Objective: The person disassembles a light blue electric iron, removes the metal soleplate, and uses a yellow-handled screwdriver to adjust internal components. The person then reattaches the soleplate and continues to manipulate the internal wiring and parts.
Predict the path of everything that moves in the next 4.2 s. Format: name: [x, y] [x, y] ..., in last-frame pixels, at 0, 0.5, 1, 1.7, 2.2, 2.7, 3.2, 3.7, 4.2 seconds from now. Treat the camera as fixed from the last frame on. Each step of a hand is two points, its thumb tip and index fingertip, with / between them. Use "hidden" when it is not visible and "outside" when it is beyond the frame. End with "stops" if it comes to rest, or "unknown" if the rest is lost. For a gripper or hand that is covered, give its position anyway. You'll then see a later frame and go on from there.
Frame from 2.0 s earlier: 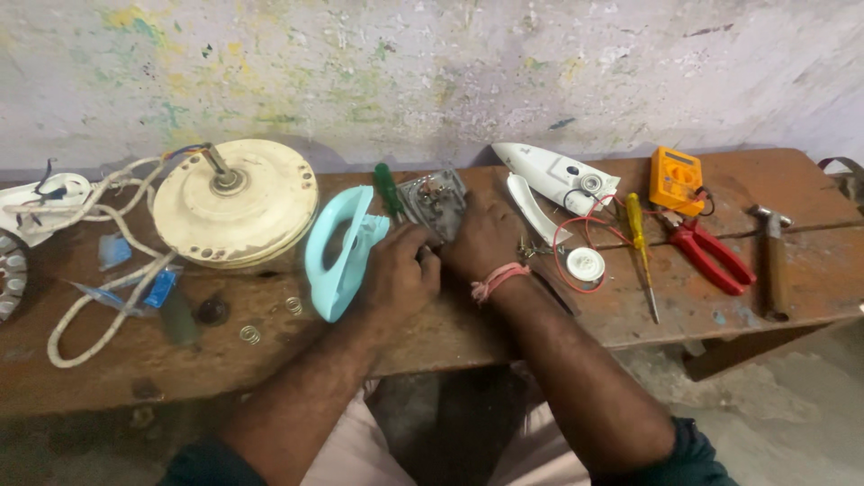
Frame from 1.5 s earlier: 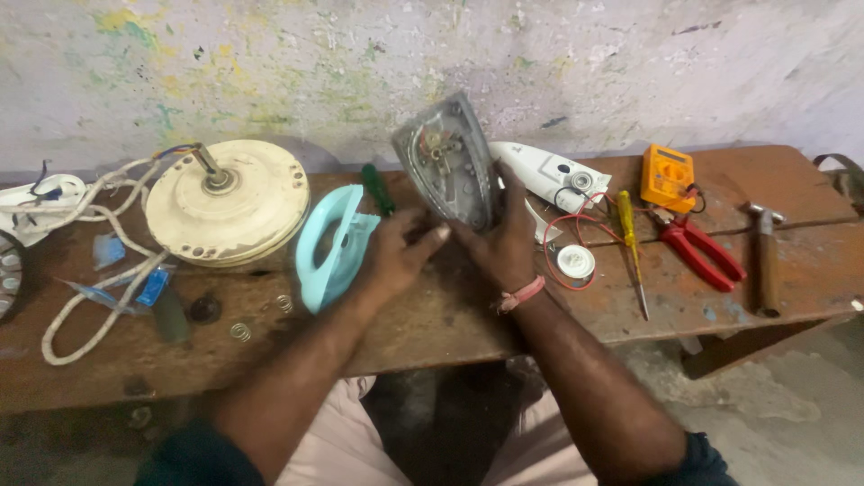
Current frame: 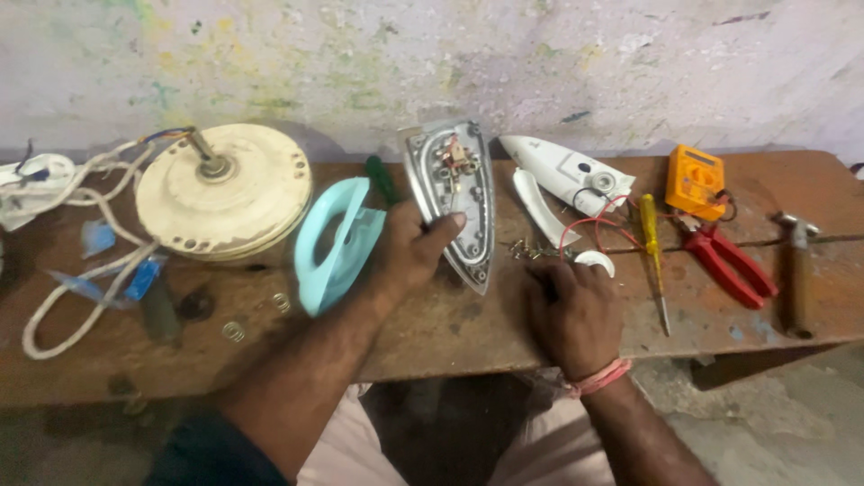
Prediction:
metal iron soleplate: [455, 200] [461, 217] [454, 197] [430, 204] [435, 206] [458, 222] [456, 219] stops
dark strip of sandpaper: [539, 279] [543, 278] [512, 248] [453, 262] [465, 237] [480, 254] [481, 253] [484, 241] [472, 281]
left hand: [460, 219]/[464, 214] [458, 218]/[463, 221] [449, 209]/[457, 200] [421, 190]/[448, 197] [428, 196]/[455, 197] [447, 203]/[462, 203] [452, 219]/[462, 214] [454, 222]/[464, 215] [447, 216]/[458, 210]
right hand: [534, 280]/[535, 267] [548, 270]/[550, 267] [515, 234]/[517, 218] [459, 244]/[451, 222] [468, 249]/[458, 223] [483, 237]/[479, 214] [489, 240]/[485, 221] [484, 232]/[483, 217] [482, 254]/[474, 234]

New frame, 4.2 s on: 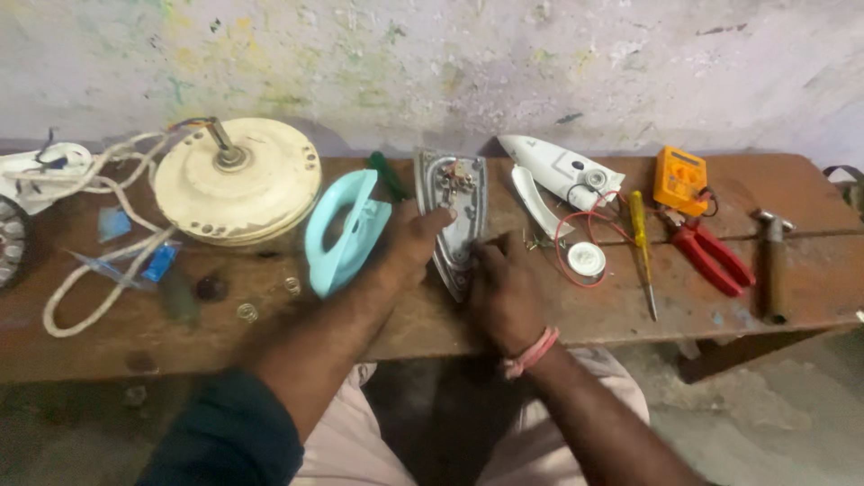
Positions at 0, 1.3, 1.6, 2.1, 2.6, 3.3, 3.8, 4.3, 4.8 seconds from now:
metal iron soleplate: [452, 216] [457, 214] [459, 198] [449, 205] [447, 205] [418, 184] [424, 183] stops
dark strip of sandpaper: [473, 267] [481, 241] [469, 260] [477, 236] [454, 272] [505, 206] [466, 221] stops
left hand: [450, 211]/[459, 206] [454, 220]/[462, 219] [451, 205]/[455, 204] [441, 206]/[449, 185] [441, 204]/[449, 186] [416, 186]/[415, 164] [422, 185]/[419, 162] stops
right hand: [481, 244]/[474, 226] [484, 249]/[480, 228] [472, 264]/[469, 244] [475, 251]/[468, 223] [459, 260]/[453, 231] [511, 193]/[503, 186] [464, 202]/[471, 208] [462, 212]/[467, 219] [466, 192]/[476, 209]

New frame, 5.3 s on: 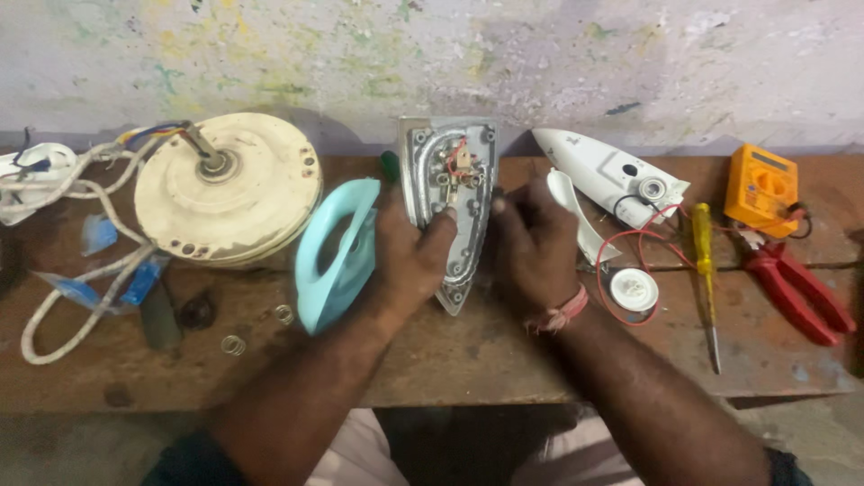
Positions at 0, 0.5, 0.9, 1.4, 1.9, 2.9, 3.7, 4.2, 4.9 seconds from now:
metal iron soleplate: [451, 204] [435, 196] [447, 195] [452, 198] [437, 198] [454, 208] [441, 197] [466, 226] [491, 240]
dark strip of sandpaper: [493, 236] [474, 260] [488, 246] [497, 250] [477, 253] [489, 238] [475, 255] [596, 238] [561, 298]
left hand: [446, 210]/[447, 178] [438, 211]/[440, 185] [448, 202]/[441, 169] [446, 207]/[444, 173] [439, 207]/[434, 170] [452, 211]/[440, 169] [444, 207]/[442, 178] [462, 215]/[448, 169] [494, 237]/[448, 171]
right hand: [499, 208]/[504, 220] [479, 225]/[492, 232] [490, 213]/[497, 224] [494, 216]/[501, 223] [479, 222]/[491, 229] [492, 209]/[502, 225] [478, 225]/[492, 235] [605, 220]/[602, 216] [567, 287]/[569, 279]

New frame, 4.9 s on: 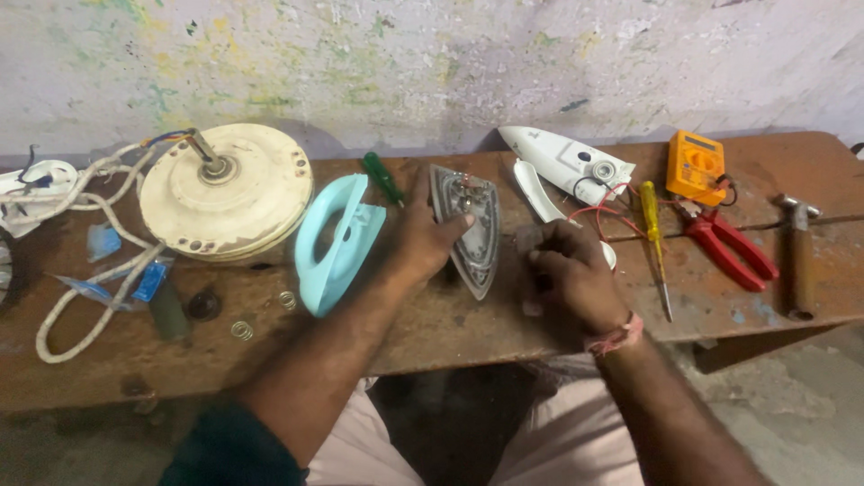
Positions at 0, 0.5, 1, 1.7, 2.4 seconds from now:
metal iron soleplate: [467, 224] [475, 223] [477, 216] [485, 218] [485, 212]
dark strip of sandpaper: [531, 267] [524, 253] [479, 259] [488, 255] [487, 255]
left hand: [470, 221]/[425, 166] [473, 215]/[463, 180] [490, 215]/[473, 169] [489, 214]/[481, 178] [489, 210]/[478, 167]
right hand: [536, 257]/[536, 251] [526, 262]/[514, 242] [476, 266]/[479, 250] [486, 266]/[479, 248] [482, 261]/[482, 247]

